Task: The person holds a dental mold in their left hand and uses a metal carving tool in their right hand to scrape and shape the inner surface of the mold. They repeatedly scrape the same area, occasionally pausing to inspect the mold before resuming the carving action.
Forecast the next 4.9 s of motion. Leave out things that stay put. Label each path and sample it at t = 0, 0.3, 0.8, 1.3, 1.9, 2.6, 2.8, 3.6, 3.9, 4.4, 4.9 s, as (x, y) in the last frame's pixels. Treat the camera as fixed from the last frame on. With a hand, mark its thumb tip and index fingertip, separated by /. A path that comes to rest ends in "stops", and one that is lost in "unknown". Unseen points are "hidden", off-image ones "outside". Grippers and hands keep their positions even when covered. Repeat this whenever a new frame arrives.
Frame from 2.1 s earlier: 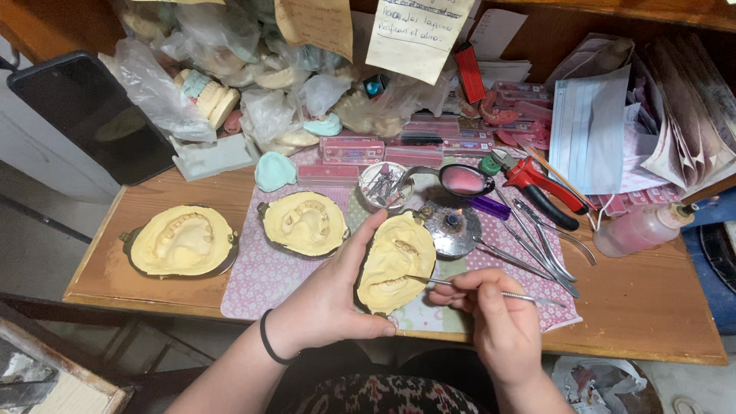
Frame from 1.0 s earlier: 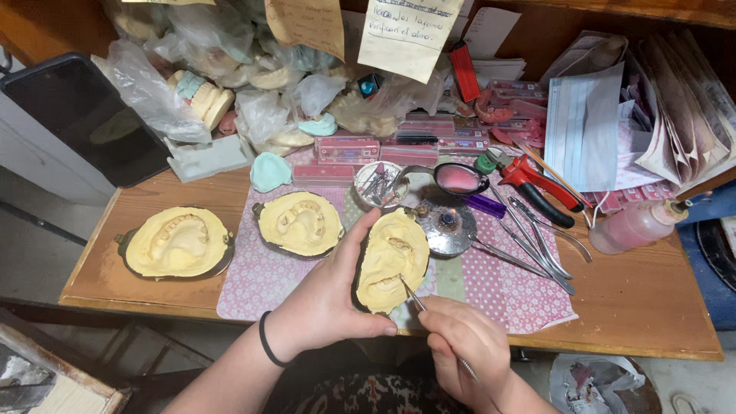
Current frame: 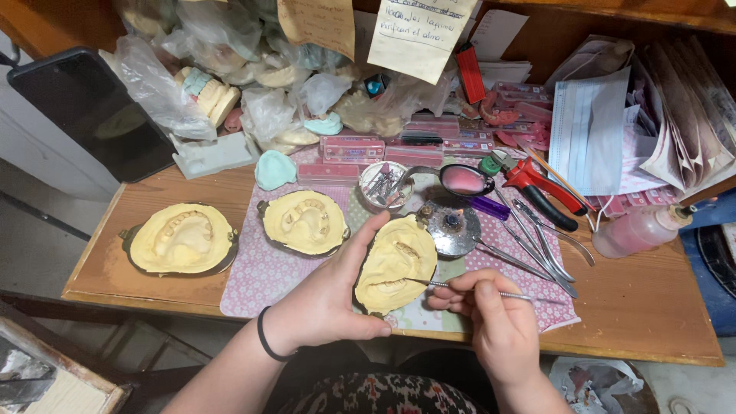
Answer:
thin metal carving tool: (483, 292) (477, 278) (473, 285) (472, 318) (434, 346) (486, 295) (483, 287) (476, 275) (465, 328) (591, 288) (588, 268)
left hand: (386, 332)/(384, 215) (384, 330)/(384, 215) (387, 330)/(385, 214) (389, 331)/(382, 212) (394, 333)/(381, 213) (387, 331)/(383, 213) (383, 330)/(386, 215) (384, 329)/(385, 214) (389, 332)/(383, 213) (403, 332)/(380, 213) (412, 327)/(387, 207)
right hand: (484, 281)/(456, 286) (482, 266)/(457, 274) (480, 273)/(457, 281) (467, 311)/(449, 304) (427, 355)/(416, 330) (485, 287)/(460, 291) (486, 277)/(460, 284) (478, 255)/(456, 275) (460, 323)/(443, 313) (598, 398)/(587, 248) (559, 256)/(556, 251)

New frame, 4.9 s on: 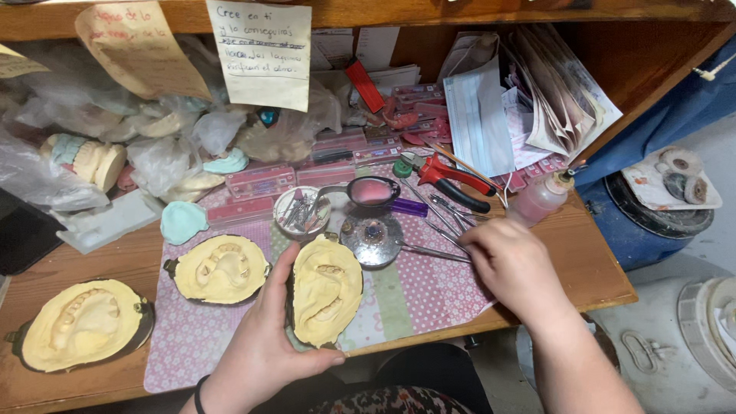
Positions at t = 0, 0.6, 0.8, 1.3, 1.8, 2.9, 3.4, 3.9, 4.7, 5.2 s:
flat-handled metal scalpel: hidden (443, 213) (469, 249) (402, 347) (382, 344) (366, 342) (361, 363) (401, 297) (399, 296) (393, 278)
left hand: (342, 359)/(294, 243) (341, 363)/(294, 247) (342, 364)/(295, 248) (345, 361)/(290, 251) (344, 364)/(289, 253) (341, 364)/(289, 255) (341, 365)/(289, 257) (326, 366)/(291, 252) (320, 372)/(303, 258) (321, 373)/(302, 258)
right hand: (469, 247)/(465, 243) (461, 241)/(455, 236) (482, 231)/(460, 233) (372, 333)/(365, 317) (351, 335)/(357, 332) (345, 336)/(348, 331) (340, 351)/(337, 341) (373, 304)/(386, 297) (367, 307)/(376, 301) (358, 299)/(364, 293)

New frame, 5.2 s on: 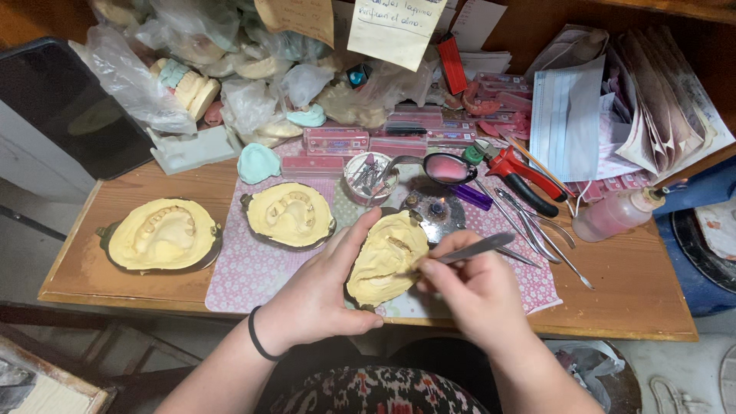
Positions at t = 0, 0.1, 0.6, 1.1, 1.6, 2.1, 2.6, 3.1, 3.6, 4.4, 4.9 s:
yellow dental mold in metal flask: (388, 259) (387, 259) (385, 254) (383, 254) (386, 260) (389, 262) (392, 266) (394, 268) (395, 270) (387, 265) (409, 269)
flat-handled metal scalpel: (460, 253) (470, 255) (448, 293) (441, 304) (452, 278) (445, 288) (450, 288) (450, 299) (454, 308) (566, 294) (549, 286)
left hand: (376, 325)/(378, 213) (375, 324)/(377, 213) (380, 321)/(371, 205) (383, 324)/(372, 206) (380, 326)/(375, 215) (386, 330)/(379, 217) (388, 334)/(385, 224) (386, 333)/(388, 231) (383, 332)/(390, 234) (384, 328)/(374, 227) (398, 349)/(383, 221)
right hand: (423, 265)/(431, 260) (441, 262)/(449, 258) (417, 285)/(426, 279) (409, 292)/(417, 291) (420, 282)/(426, 277) (417, 291)/(423, 288) (421, 292)/(426, 288) (417, 300)/(425, 297) (421, 305)/(424, 304) (534, 273)/(525, 265) (520, 275)/(516, 262)

